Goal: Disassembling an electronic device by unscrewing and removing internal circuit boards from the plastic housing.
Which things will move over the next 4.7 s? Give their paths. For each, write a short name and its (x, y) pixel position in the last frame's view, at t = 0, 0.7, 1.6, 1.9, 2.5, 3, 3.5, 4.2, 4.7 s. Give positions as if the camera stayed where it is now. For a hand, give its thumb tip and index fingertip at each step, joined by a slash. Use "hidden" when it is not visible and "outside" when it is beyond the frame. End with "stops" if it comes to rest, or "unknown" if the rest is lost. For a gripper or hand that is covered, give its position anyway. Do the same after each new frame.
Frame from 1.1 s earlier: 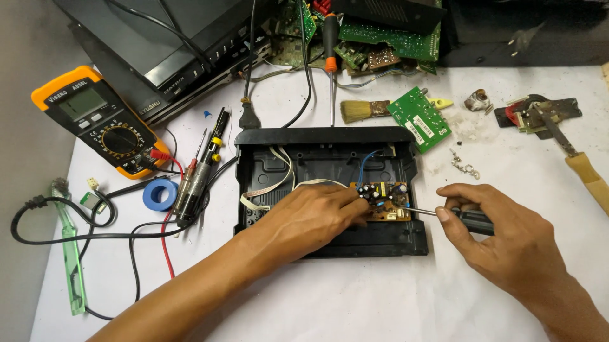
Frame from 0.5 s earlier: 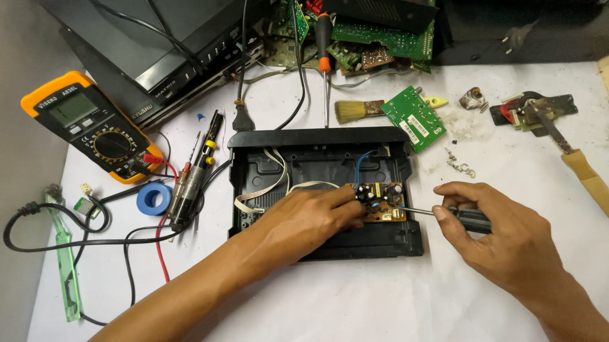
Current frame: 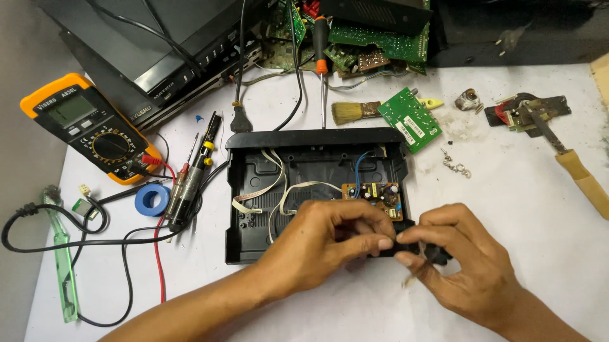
brown circuit board with green underside: (373, 201) (375, 203) (366, 206) (394, 218) (417, 219) (412, 225) stops
black-handled screwdriver: (426, 256) (470, 200) (414, 214) (453, 210) (472, 225) stops
left hand: (392, 243)/(393, 240) (361, 216)/(363, 191) (314, 182)/(336, 178) (319, 173)/(338, 173) (375, 231)/(390, 179) (381, 251)/(391, 188) stops
right hand: (404, 254)/(405, 233) (460, 179)/(458, 175) (391, 204)/(386, 190) (422, 209)/(407, 208) (439, 232)/(435, 239) (437, 235)/(432, 244) (439, 232)/(429, 244) (439, 233)/(430, 243) (441, 233)/(428, 238)

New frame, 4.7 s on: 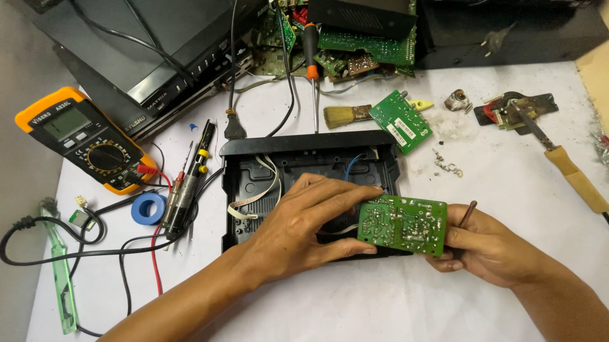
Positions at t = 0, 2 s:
brown circuit board with green underside: (402, 224) (389, 107)
black-handled screwdriver: (462, 226) (445, 203)
left hand: (372, 253)/(377, 191) outside
right hand: (433, 232)/(421, 238) (412, 201)/(406, 178)

